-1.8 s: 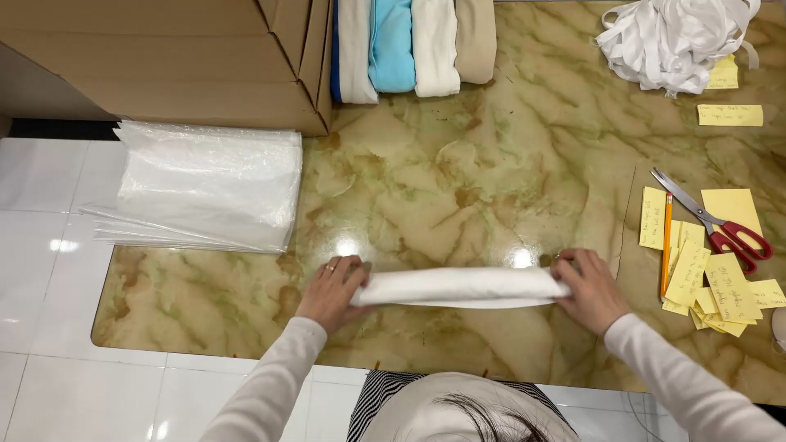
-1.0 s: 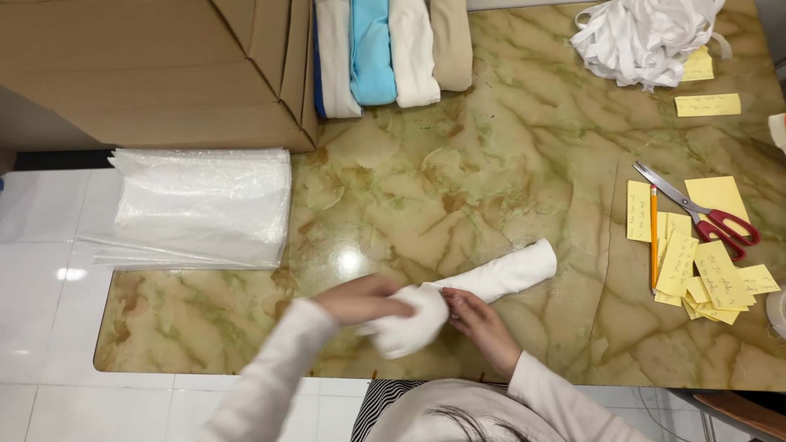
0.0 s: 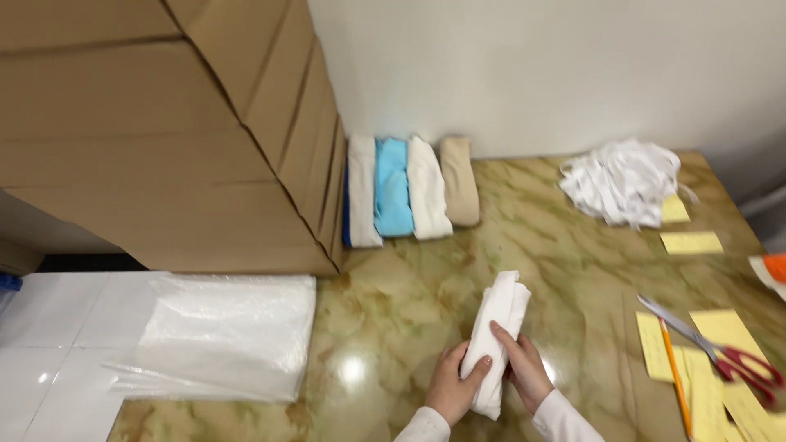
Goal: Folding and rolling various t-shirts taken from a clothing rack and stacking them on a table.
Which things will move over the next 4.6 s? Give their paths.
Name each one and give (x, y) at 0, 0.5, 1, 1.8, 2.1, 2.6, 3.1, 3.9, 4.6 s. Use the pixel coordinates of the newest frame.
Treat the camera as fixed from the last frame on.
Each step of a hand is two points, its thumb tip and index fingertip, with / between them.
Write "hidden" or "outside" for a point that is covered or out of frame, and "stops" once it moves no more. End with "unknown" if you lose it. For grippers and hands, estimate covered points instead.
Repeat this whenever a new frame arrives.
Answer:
plain white t-shirt: (496, 338) (364, 169) stops
left hand: (486, 358)/(476, 344) (394, 293)/(387, 285) unknown
right hand: (495, 323)/(490, 328) (357, 159)/(392, 147) (443, 195)/(439, 193) (659, 411)/(645, 383) outside outside unknown

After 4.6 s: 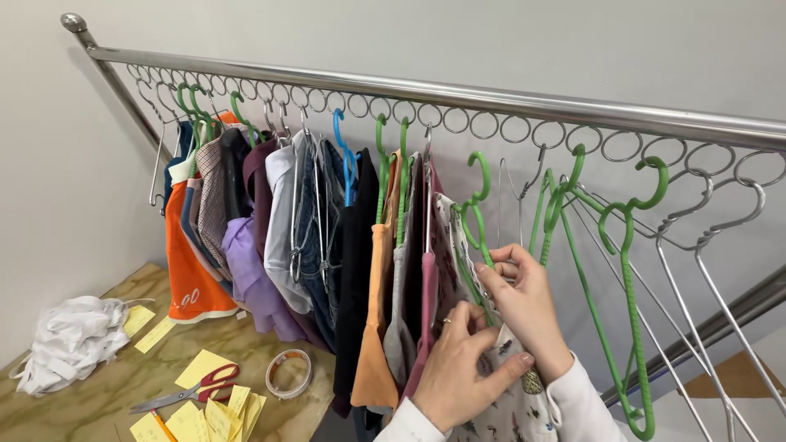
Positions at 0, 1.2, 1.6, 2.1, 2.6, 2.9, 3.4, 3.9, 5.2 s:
white tropical-print t-shirt: (504, 368) (473, 385) outside outside outside outside hidden hidden outside
green plastic hanger: (476, 239) (497, 244) (503, 245) (503, 245) hidden hidden hidden hidden hidden
left hand: (530, 361)/(499, 353) (474, 326)/(464, 344) (480, 386)/(477, 405) outside outside outside outside outside unknown
right hand: (477, 265)/(488, 266) (496, 239)/(502, 238) (530, 387)/(527, 376) outside outside outside unknown

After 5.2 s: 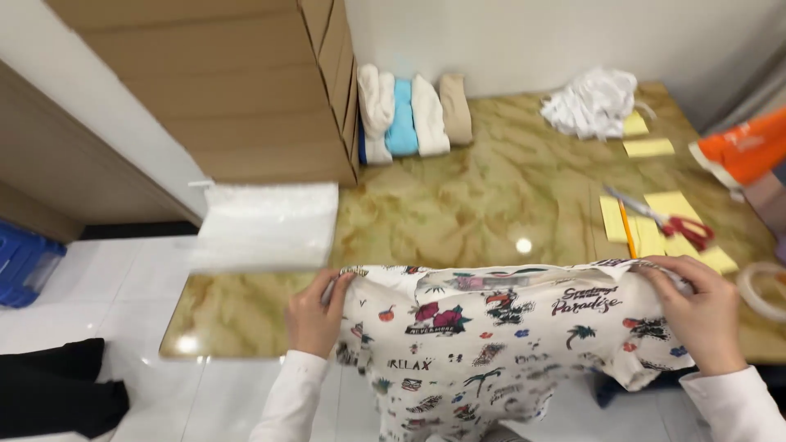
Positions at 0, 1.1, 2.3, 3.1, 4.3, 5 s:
white tropical-print t-shirt: (491, 344) (460, 255) (462, 259) (463, 274) (468, 301) (472, 316)
left hand: (349, 276)/(346, 281) (362, 228)/(352, 226) (381, 211)/(379, 205) (384, 237)/(381, 228) (385, 276)/(384, 263) (391, 301)/(383, 287)
right hand: (643, 268)/(643, 263) (556, 215)/(562, 221) (545, 212)/(543, 205) (545, 239)/(539, 231) (541, 275)/(538, 261) (544, 303)/(547, 286)

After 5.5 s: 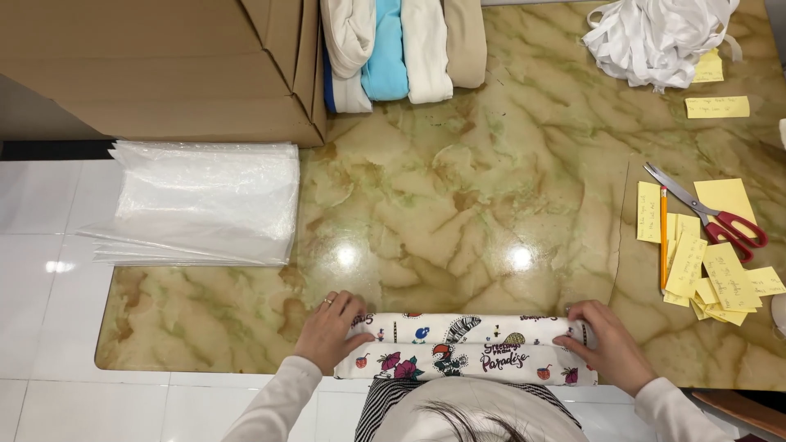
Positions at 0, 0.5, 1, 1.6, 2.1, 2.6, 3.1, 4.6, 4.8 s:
white tropical-print t-shirt: (467, 341) (468, 332) (467, 335) (466, 341) (468, 324) (471, 320) (459, 304) (566, 276) (554, 265)
left hand: (372, 337)/(359, 312) (375, 326)/(361, 300) (379, 328)/(365, 308) (379, 342)/(368, 309) (379, 328)/(365, 314) (372, 342)/(367, 320) (389, 349)/(370, 341) (512, 284)/(530, 264) (502, 280)/(515, 257)
right hand: (559, 342)/(569, 324) (558, 323)/(562, 301) (556, 326)/(558, 306) (551, 337)/(549, 304) (561, 322)/(569, 314) (555, 333)/(566, 315) (497, 315)/(493, 292) (528, 306)/(536, 302) (567, 274)/(567, 272)

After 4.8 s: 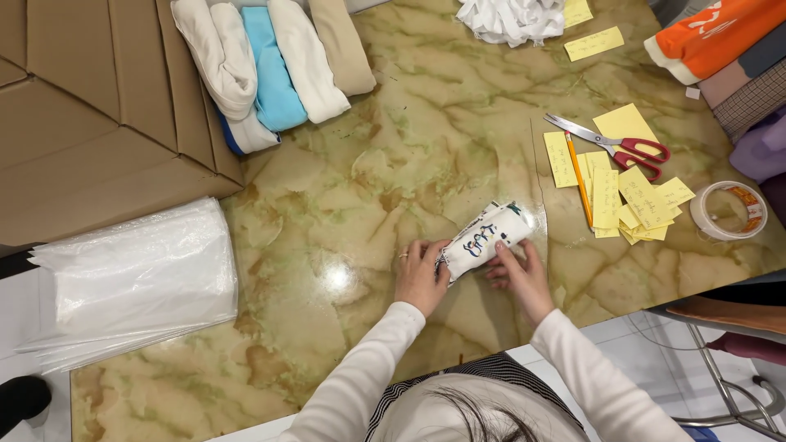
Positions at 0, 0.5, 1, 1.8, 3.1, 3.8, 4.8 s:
white tropical-print t-shirt: (484, 239) (446, 249) (284, 53) (257, 38) stops
dusty pink t-shirt: (749, 347) (749, 347) (749, 347) (749, 347) (749, 347) outside outside
left hand: (443, 268)/(448, 243) (455, 263)/(437, 250) (330, 190)/(329, 187) (289, 159)/(300, 153) (528, 403)/(528, 373) outside unknown
right hand: (497, 244)/(503, 241) (444, 224)/(438, 226) (282, 24)/(290, 42) (348, 53)/(339, 53) outside unknown

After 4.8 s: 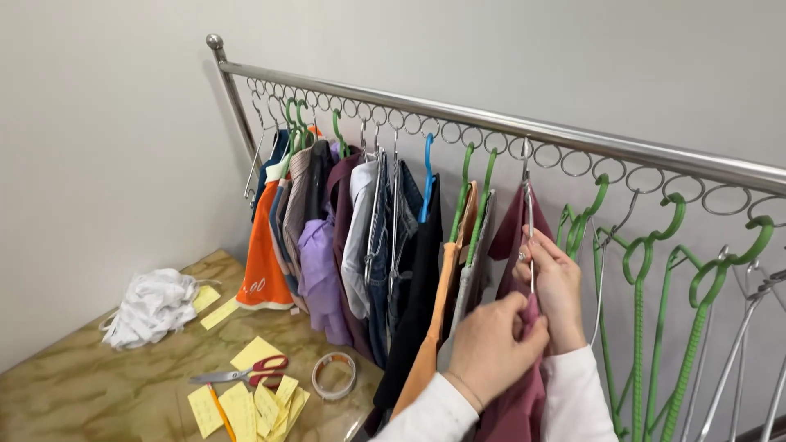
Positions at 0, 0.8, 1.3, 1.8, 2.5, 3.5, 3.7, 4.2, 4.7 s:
dusty pink t-shirt: (518, 325) (486, 355) (489, 354) (510, 372) outside hidden hidden hidden hidden
silver wire hanger: (531, 233) (539, 326) (544, 247) (563, 259) (520, 324) hidden hidden hidden hidden
left hand: (544, 324)/(524, 334) (517, 400)/(505, 416) (495, 308)/(483, 325) (505, 330)/(499, 349) outside unknown
right hand: (528, 243)/(524, 227) (532, 297)/(528, 309) (561, 266)/(556, 254) (563, 256)/(564, 242) outside outside outside outside unknown

